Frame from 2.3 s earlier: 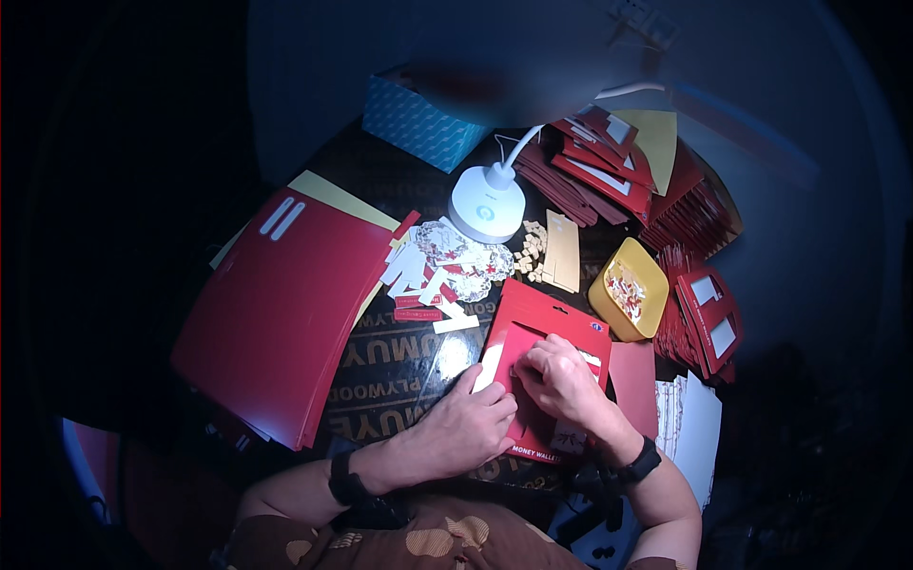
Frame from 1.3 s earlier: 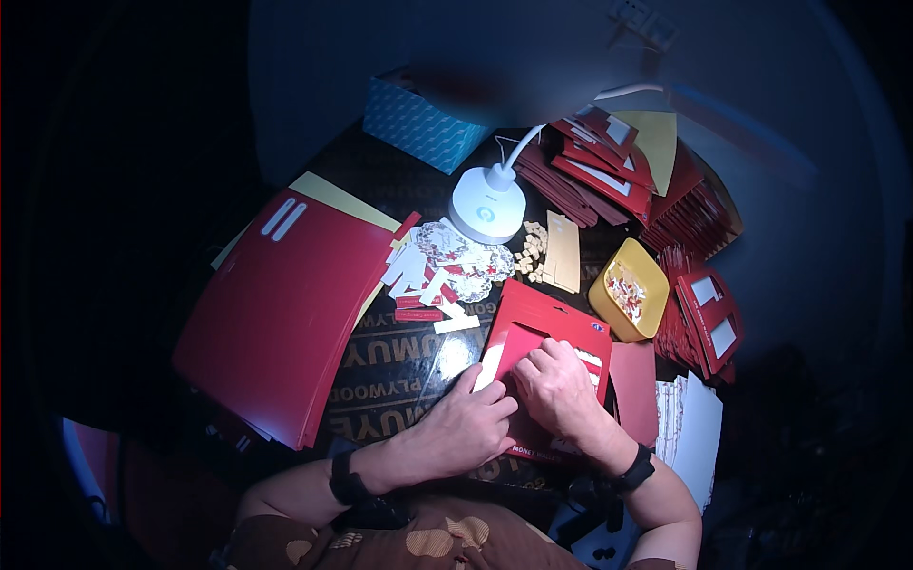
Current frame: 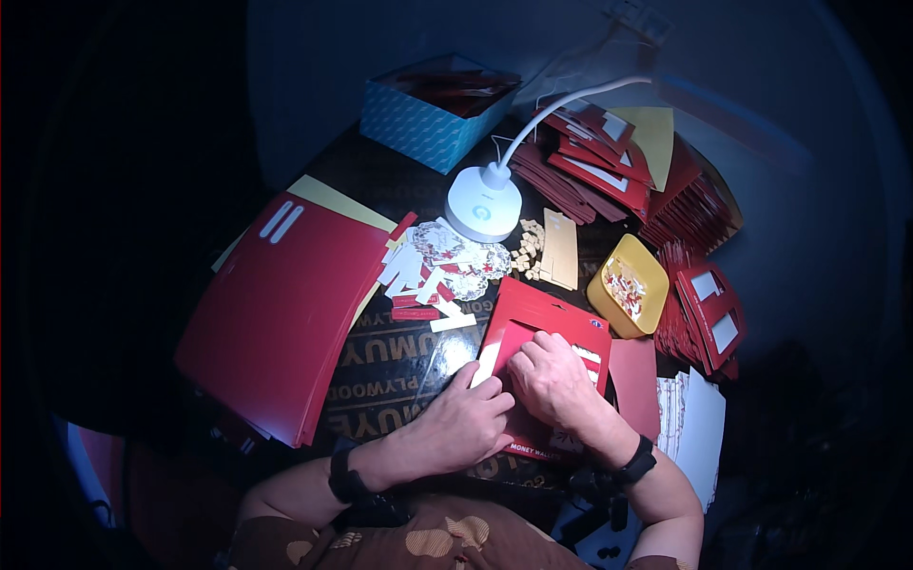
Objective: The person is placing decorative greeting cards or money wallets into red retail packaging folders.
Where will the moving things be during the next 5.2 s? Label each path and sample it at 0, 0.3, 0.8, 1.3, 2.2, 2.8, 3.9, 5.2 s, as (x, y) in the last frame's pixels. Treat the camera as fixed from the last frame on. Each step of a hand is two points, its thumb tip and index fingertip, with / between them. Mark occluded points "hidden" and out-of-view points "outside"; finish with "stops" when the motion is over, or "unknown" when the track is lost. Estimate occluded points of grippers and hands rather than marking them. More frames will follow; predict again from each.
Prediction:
left hand: (503, 443)/(493, 426) (504, 443)/(495, 425) (505, 442)/(500, 418) (503, 442)/(493, 426) (501, 444)/(502, 417) (493, 441)/(501, 412) (477, 418)/(484, 390) (465, 451)/(482, 390)
right hand: (517, 374)/(520, 371) (515, 373)/(518, 369) (520, 371)/(526, 368) (514, 372)/(518, 370) (537, 344)/(541, 343) (646, 295)/(644, 298) (618, 328)/(628, 317) (600, 415)/(621, 383)

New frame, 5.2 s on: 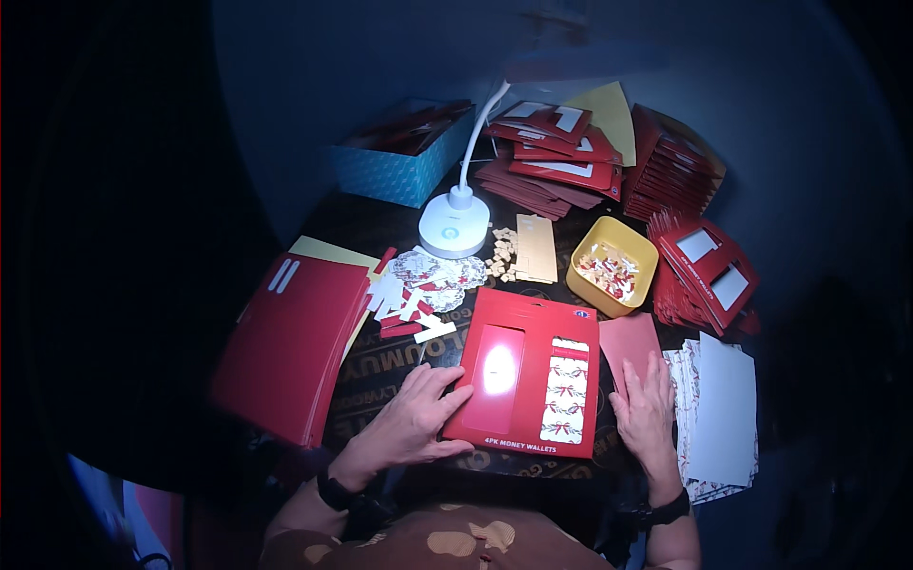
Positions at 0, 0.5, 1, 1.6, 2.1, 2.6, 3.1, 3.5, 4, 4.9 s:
white paper wreath decoration with red bow: hidden hidden hidden hidden hidden hidden (420, 285) (415, 264) (467, 301) (507, 380)
left hand: (467, 449)/(471, 388) (457, 431)/(456, 380) (447, 413)/(445, 385) (454, 421)/(453, 392) (454, 421)/(453, 393) unknown
right hand: (613, 400)/(628, 364) (612, 368)/(632, 330) (461, 301)/(459, 292) (424, 285)/(412, 249) (432, 296)/(414, 266) (429, 307)/(429, 268) (424, 293)/(429, 270) (428, 274)/(424, 264) (478, 317)/(471, 310) (531, 382)/(527, 401)

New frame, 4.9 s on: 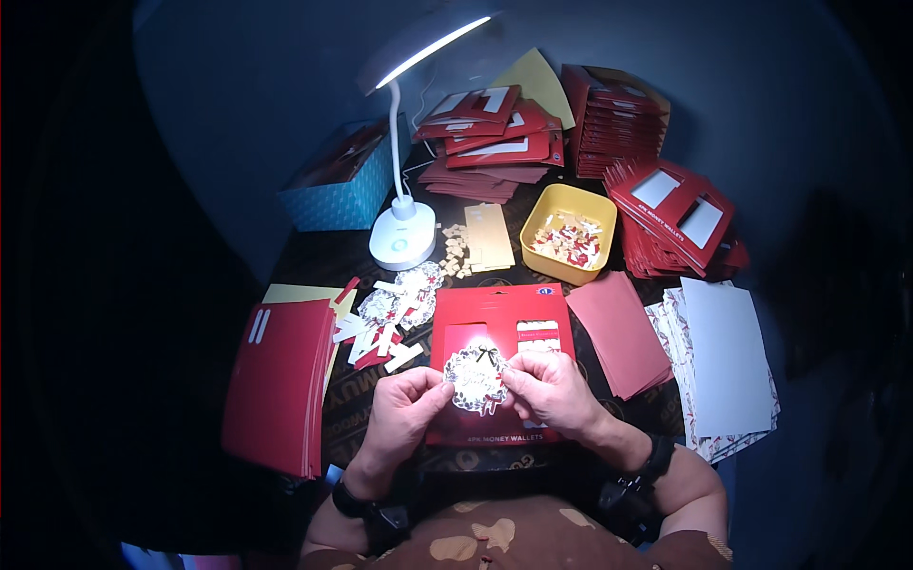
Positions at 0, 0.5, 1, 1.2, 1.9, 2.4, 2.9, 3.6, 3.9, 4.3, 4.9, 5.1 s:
white paper wreath decoration with red bow: (476, 378) (484, 411) (470, 401) (472, 394) (464, 395) (458, 391) (441, 362) (463, 369) stops
left hand: (448, 385)/(454, 394) (455, 414)/(454, 430) (441, 404)/(444, 422) (445, 404)/(444, 407) (456, 428)/(437, 376) (446, 422)/(430, 371) (430, 391)/(416, 345) (448, 393)/(440, 348) (452, 392)/(442, 348) stops
right hand: (502, 374)/(503, 394) (507, 398)/(508, 409) (505, 409)/(505, 419) (497, 398)/(498, 421) (490, 401)/(488, 420) (506, 403)/(502, 411) (524, 451)/(517, 407) (528, 457)/(518, 414) (529, 456)/(519, 413) (529, 455)/(519, 415) stops

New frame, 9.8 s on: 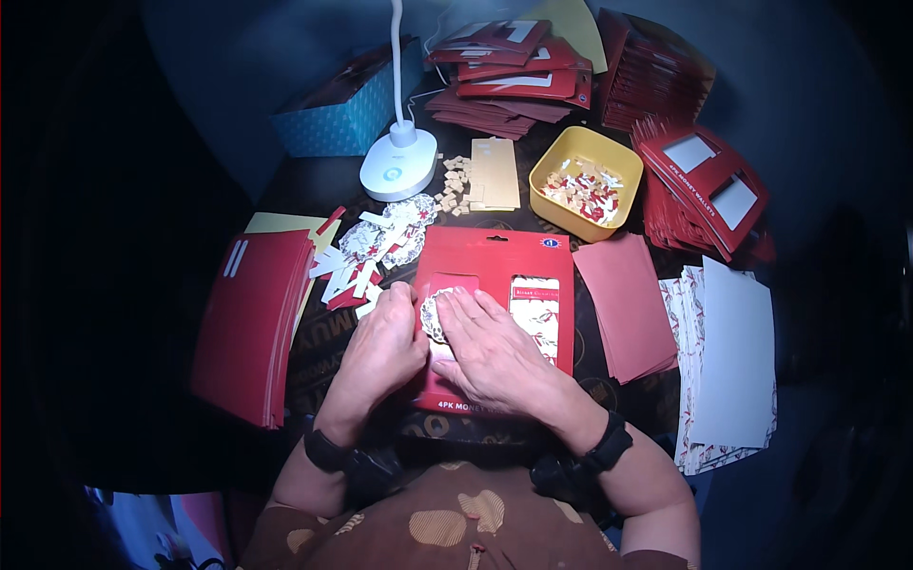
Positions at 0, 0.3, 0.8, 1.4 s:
right hand: (433, 365)/(444, 302) (431, 367)/(435, 310) (424, 376)/(433, 313) (516, 312)/(512, 268)

